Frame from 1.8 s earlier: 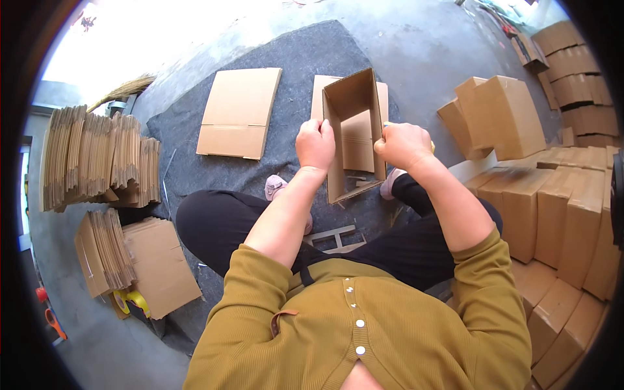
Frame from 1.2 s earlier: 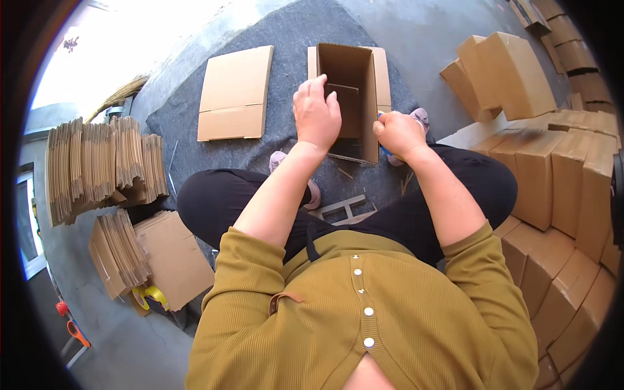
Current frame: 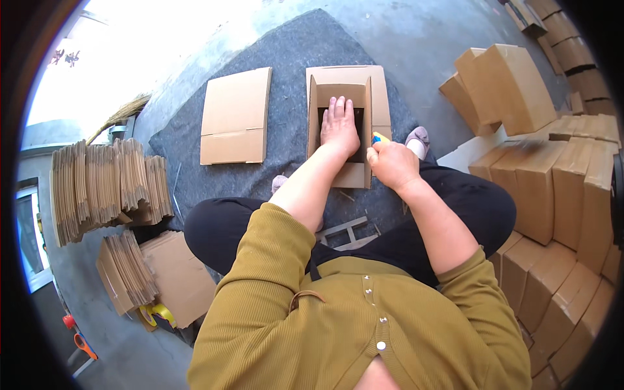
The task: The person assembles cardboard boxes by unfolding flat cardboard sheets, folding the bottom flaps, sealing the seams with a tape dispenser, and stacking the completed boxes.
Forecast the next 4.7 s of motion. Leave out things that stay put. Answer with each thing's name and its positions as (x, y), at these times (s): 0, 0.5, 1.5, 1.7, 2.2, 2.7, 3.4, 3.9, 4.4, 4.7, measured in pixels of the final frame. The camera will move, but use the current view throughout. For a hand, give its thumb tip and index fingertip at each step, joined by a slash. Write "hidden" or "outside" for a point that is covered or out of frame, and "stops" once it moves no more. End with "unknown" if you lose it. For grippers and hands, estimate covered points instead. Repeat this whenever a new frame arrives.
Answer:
brown cardboard box: (340, 132) (348, 129) (348, 130) (343, 130) (342, 113) (344, 114) (345, 105) (340, 103) stops
blue and orange tape dispenser: (379, 140) (408, 157) hidden hidden (382, 141) (389, 123) (408, 84) (401, 78) (381, 82) (386, 74)
left hand: (353, 128)/(350, 101) (357, 126)/(325, 112) (356, 136)/(342, 111) (351, 137)/(343, 110) (347, 124)/(324, 93) (350, 130)/(324, 119) (339, 106)/(324, 108) (345, 52)/(368, 64) (315, 80)/(321, 84) (300, 85)/(301, 91)
right hand: (372, 149)/(378, 157) (359, 150)/(369, 144) (355, 168)/(377, 131) (354, 166)/(376, 133) (358, 139)/(371, 112) (370, 125)/(377, 111) (411, 79)/(410, 74) (423, 68)/(414, 61) (389, 72)/(402, 77) (391, 65)/(402, 69)

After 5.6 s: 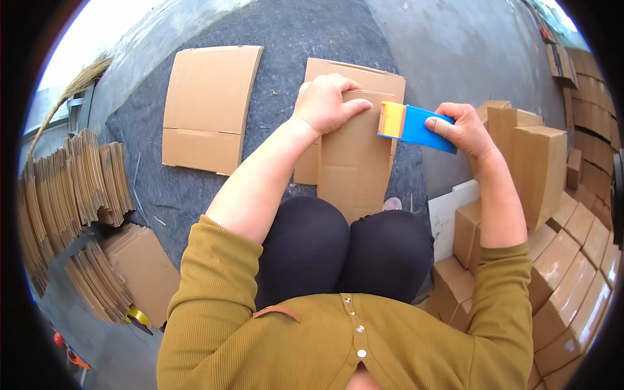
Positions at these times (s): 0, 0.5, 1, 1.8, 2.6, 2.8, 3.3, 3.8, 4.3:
brown cardboard box: (356, 151) (355, 150) (340, 153) (351, 106) stops
blue and orange tape dispenser: (416, 127) (435, 128) (442, 153) (457, 227) (429, 237) (410, 226) (410, 209) (393, 202) (393, 199)
left hand: (368, 104)/(355, 89) (365, 100)/(355, 93) (312, 105)/(301, 104) (449, 251)/(452, 235) (308, 205)/(309, 208) (301, 184)/(299, 182) (304, 181)/(305, 178) (303, 165)/(304, 167) (307, 175)/(279, 166)
right hand: (429, 121)/(436, 126) (441, 126)/(452, 128) (386, 130)/(387, 126) (489, 241)/(489, 218) (439, 241)/(447, 233) (422, 229)/(431, 223) (419, 209)/(431, 208) (402, 201)/(418, 201) (402, 198)/(418, 197)

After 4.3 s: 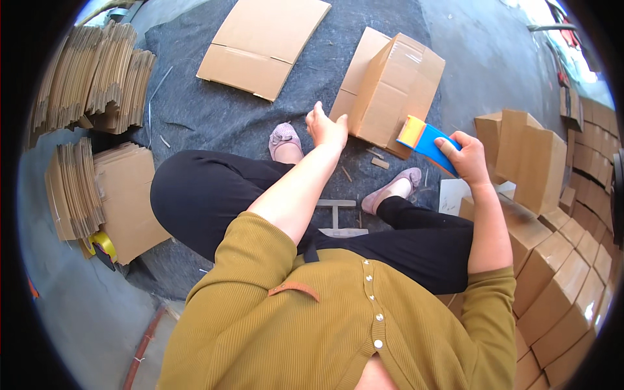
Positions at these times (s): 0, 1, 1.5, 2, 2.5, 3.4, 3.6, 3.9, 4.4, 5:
blue and orange tape dispenser: (428, 143) (450, 156) (421, 145) (421, 177) (404, 174) (502, 149) (482, 150) (448, 144) (455, 112) (438, 98)
left hand: (347, 114)/(321, 101) (379, 158)/(391, 125) (377, 162)/(388, 127) (409, 127)/(406, 107) (385, 71)/(368, 40) (471, 87)/(485, 115) (459, 101)/(467, 119) (417, 105)/(419, 108) (359, 56)/(357, 58) (353, 54)/(350, 56)
right hand: (438, 141)/(449, 148) (457, 154)/(465, 159) (424, 144)/(435, 148) (390, 168)/(391, 166) (403, 163)/(411, 161) (525, 155)/(519, 145) (505, 153)/(501, 143) (467, 144)/(467, 146) (466, 106)/(464, 113) (445, 89)/(453, 96)

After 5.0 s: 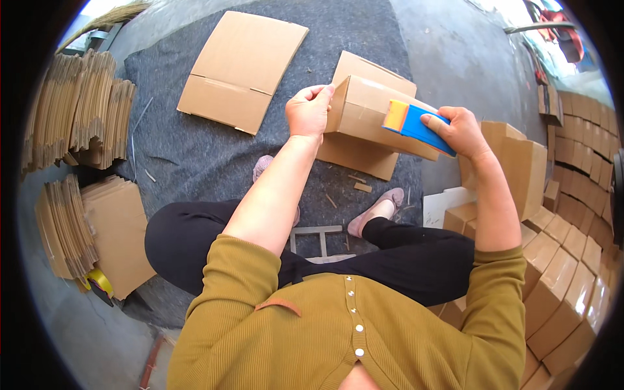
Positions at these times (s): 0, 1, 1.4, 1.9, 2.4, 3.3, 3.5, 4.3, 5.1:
brown cardboard box: (375, 115) (375, 120) (395, 117) hidden hidden (396, 124) hidden hidden (424, 129)
blue and orange tape dispenser: (418, 127) (413, 124) (420, 118) (399, 120) (402, 120) (427, 131) (456, 144) (480, 168) (482, 174)
left hand: (334, 86)/(330, 88) (331, 106)/(321, 97) (391, 125)/(381, 92) unknown
right hand: (425, 118)/(433, 122) (412, 113)/(431, 121) (414, 113)/(431, 121) (399, 112)/(414, 116) (405, 116)/(415, 118) (434, 129)/(439, 129) (462, 142)/(468, 147) (487, 167)/(489, 171) (490, 172)/(493, 176)

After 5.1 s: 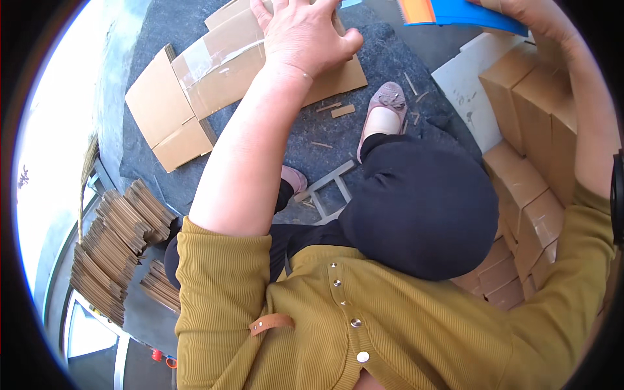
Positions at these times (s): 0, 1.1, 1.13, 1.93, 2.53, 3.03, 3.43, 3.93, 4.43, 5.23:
brown cardboard box: (249, 58) (240, 67) (237, 71) (246, 56) outside hidden hidden hidden hidden hidden
blue and orange tape dispenser: (458, 12) (368, 11) (363, 19) (423, 31) (432, 138) (573, 147) (539, 110) (576, 103) (556, 34) outside
brown cardboard box: (336, 81) (336, 81) (336, 81) (336, 81) (336, 81) (336, 81) (336, 81) (336, 81) (295, 41) (253, 63)
left hand: (354, 32)/outside (346, 43)/(332, 18) (348, 49)/(329, 17) (223, 84)/(181, 77) (151, 89)/(109, 67) unknown
right hand: outside/(484, 5) (376, 7)/outside (364, 18)/outside (362, 22)/outside (440, 124)/(485, 38) (590, 159)/(610, 154) (564, 134)/(575, 127) unknown

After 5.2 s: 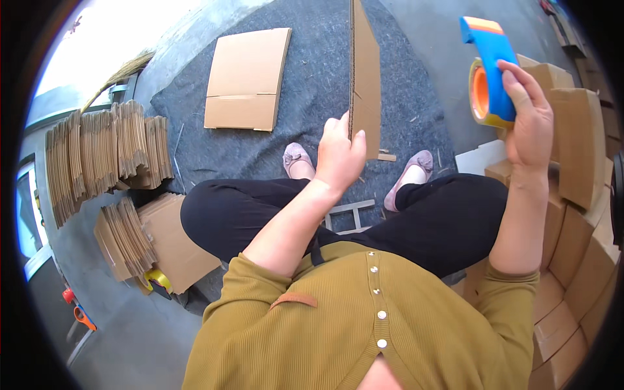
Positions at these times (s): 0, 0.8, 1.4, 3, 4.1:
blue and orange tape dispenser: (490, 76) (385, 145) (384, 147) (393, 146) (409, 135)
brown cardboard box: (365, 83) (355, 142) (359, 133) (359, 133) (347, 96)
left hand: (356, 135)/(351, 115) (355, 137)/(348, 119) (217, 303)/(65, 307) (354, 142)/(349, 137) (369, 139)/(365, 123)
right hand: (508, 76)/(497, 66) (357, 133)/(375, 134) (356, 135)/(371, 133) (366, 134)/(376, 129) (384, 115)/(388, 110)

